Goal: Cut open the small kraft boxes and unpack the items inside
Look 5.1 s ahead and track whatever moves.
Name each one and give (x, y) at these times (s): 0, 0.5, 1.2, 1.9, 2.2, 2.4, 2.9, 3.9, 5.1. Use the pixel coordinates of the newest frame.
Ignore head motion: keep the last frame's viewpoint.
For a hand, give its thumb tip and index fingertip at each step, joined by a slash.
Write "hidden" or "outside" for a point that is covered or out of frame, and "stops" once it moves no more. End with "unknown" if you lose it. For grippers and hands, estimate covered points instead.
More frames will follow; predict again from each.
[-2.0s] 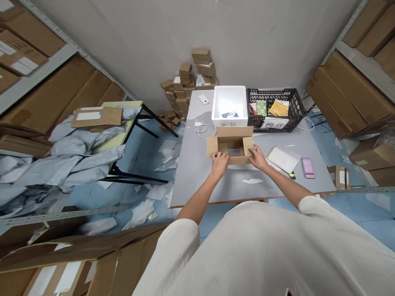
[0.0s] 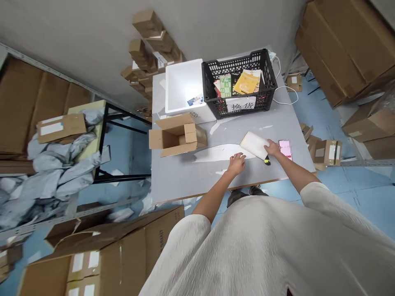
white foam wrap: (255, 146) (250, 151) (242, 154) (236, 156) (235, 157) (234, 158) (224, 163) (227, 160) (232, 159)
flat tan pack with green print: (255, 146) (251, 151) (247, 153) (246, 151) (246, 150) (244, 146) (225, 158) (230, 157) (235, 156)
left hand: (243, 163)/(246, 157) (241, 165)/(244, 159) (230, 165)/(235, 157) (230, 176)/(234, 169) (229, 175)/(232, 170) (228, 176)/(231, 170) (219, 175)/(221, 171) stops
right hand: (265, 146)/(267, 140) (261, 154)/(261, 151) (243, 163)/(238, 162) (244, 161)/(248, 154) (248, 160)/(250, 156) (249, 153)/(251, 152) (241, 158)/(239, 159) (230, 169)/(234, 161) (241, 165)/(238, 162)

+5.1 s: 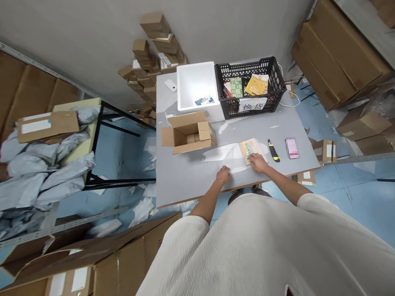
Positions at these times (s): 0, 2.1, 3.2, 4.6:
white foam wrap: (246, 155) (243, 155) (249, 154) (209, 133)
left hand: (229, 175)/(230, 171) (245, 165)/(242, 157) (254, 161)/(250, 155) (212, 142)/(206, 130)
right hand: (252, 161)/(248, 158) (258, 151)/(261, 151) unknown

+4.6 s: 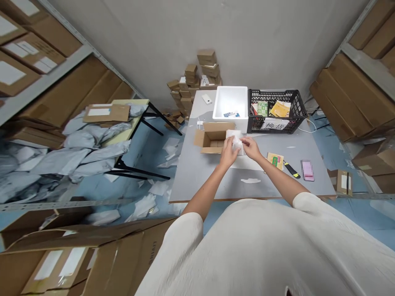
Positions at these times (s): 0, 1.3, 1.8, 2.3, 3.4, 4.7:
white foam wrap: (235, 141) (208, 139) (221, 135) stops
flat tan pack with green print: (275, 162) (275, 162) (275, 162) (274, 163) (269, 164) (259, 165)
left hand: (238, 148)/(235, 138) (220, 144)/(221, 136) (249, 146)/(250, 141) (266, 171)/(267, 165) (264, 169)/(264, 167) (256, 175)/(255, 172)
right hand: (241, 144)/(237, 140) (234, 147)/(231, 142) (261, 153)/(258, 149) (280, 173)/(277, 170) (271, 167)/(271, 168) (265, 169)/(266, 169)

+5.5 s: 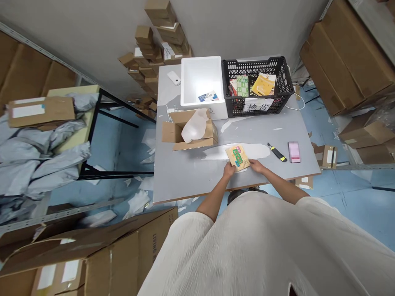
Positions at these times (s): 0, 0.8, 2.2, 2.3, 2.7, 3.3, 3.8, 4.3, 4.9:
open small kraft box: (189, 132) (189, 132) (189, 132) (189, 132) (189, 132) (193, 131) (193, 129) (189, 132) (207, 136)
white foam wrap: (194, 126) (194, 126) (194, 126) (194, 126) (193, 123) (188, 128) (193, 127) (186, 127) (207, 125)
flat tan pack with green print: (238, 157) (248, 150) (212, 106) (211, 97) stops
left hand: (234, 166)/(233, 163) (244, 161)/(242, 155) (197, 118)/(196, 112) (195, 120)/(195, 112) (187, 127)/(189, 120) (182, 139)/(171, 130) (193, 147)/(191, 143) (186, 139)/(185, 145) (193, 140)/(188, 133)
right hand: (248, 165)/(244, 162) (257, 158)/(256, 153) (215, 116)/(218, 112) (214, 116)/(218, 111) (216, 125)/(217, 120) (193, 138)/(194, 131) (214, 134)/(212, 129) (203, 136)/(211, 126) (224, 141)/(225, 134)

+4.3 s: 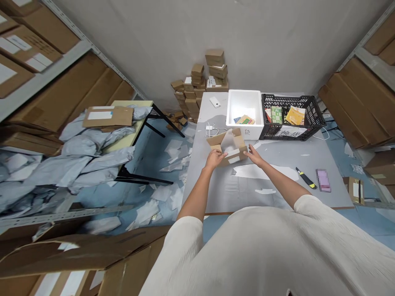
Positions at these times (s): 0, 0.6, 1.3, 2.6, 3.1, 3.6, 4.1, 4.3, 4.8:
open small kraft box: (230, 147) (244, 153) (319, 156) hidden hidden hidden hidden hidden hidden
white foam wrap: (228, 143) (246, 143) (324, 150) hidden hidden hidden hidden hidden hidden
left hand: (227, 154)/(224, 159) (232, 155)/(229, 148) (302, 158)/(304, 149) (317, 169)/(320, 163) (295, 173)/(297, 166) (255, 187)/(256, 180) (216, 216)/(214, 208) (204, 240)/(200, 231) outside
right hand: (243, 152)/(247, 144) (260, 159)/(259, 152) (331, 170)/(334, 162) (344, 184)/(339, 182) (318, 180)/(314, 177) (277, 186)/(274, 183) (236, 197)/(232, 195) (220, 215)/(217, 212) (158, 282)/(156, 278)

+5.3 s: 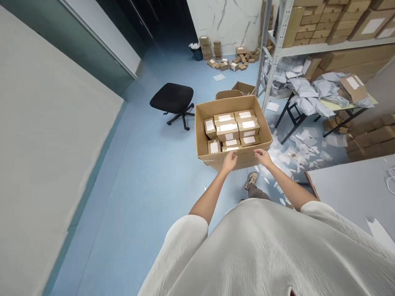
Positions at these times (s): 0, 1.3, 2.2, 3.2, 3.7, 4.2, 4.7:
sealed small kraft box with white label: (227, 129) (227, 129) (224, 131) (238, 117) (296, 134) (369, 189) (389, 219)
left hand: (236, 156)/(238, 152) (222, 141)/(221, 137) (219, 142)/(215, 137) (229, 122)/(228, 114) (279, 132)/(285, 124) (336, 176)/(345, 169) (348, 201)/(358, 195)
right hand: (256, 153)/(254, 152) (237, 136)/(235, 135) (234, 136)/(235, 135) (254, 124)/(257, 124) (312, 151)/(313, 150) (372, 210)/(371, 209) (379, 238)/(378, 237)

